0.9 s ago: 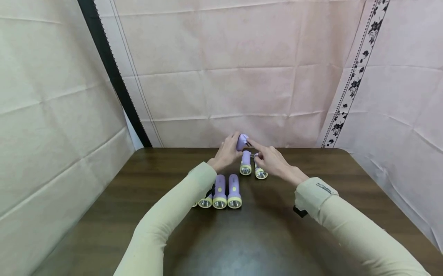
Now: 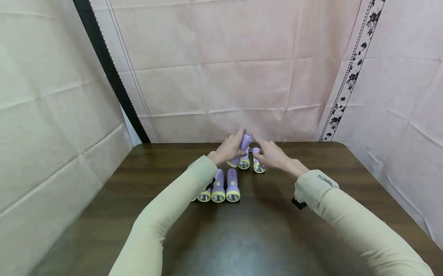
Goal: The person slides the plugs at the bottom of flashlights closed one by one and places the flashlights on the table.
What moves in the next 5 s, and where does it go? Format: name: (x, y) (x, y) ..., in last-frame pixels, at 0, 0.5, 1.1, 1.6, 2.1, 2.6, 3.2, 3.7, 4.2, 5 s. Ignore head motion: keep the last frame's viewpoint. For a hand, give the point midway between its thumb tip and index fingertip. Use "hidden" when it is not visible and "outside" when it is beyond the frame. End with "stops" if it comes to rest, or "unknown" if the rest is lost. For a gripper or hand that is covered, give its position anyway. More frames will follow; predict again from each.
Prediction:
purple flashlight with yellow rim: (241, 150) (246, 177) (249, 186) (253, 189) stops
purple flashlight with yellow rim: (244, 159) (244, 159) (244, 159) (244, 159) (248, 158) (243, 144) (243, 146) (246, 152) (255, 166) (263, 187)
left hand: (244, 143) (250, 165) (251, 177) (249, 158) (247, 155) (243, 144) (245, 145) (248, 149) (259, 155) (264, 166)
right hand: (251, 142) (254, 140) (256, 144) (262, 144) (270, 147) (267, 147) (258, 147) (257, 150) (262, 145) (266, 147)

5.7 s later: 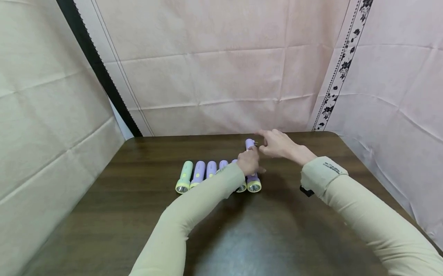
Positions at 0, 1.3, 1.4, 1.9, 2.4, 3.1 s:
purple flashlight with yellow rim: (251, 147) (249, 139) (247, 139) (243, 143) (248, 144) (269, 167)
left hand: (257, 160) (251, 139) (248, 138) (245, 140) (251, 141) (270, 154)
right hand: (256, 140) (266, 136) (265, 134) (259, 139) (258, 139) (267, 124)

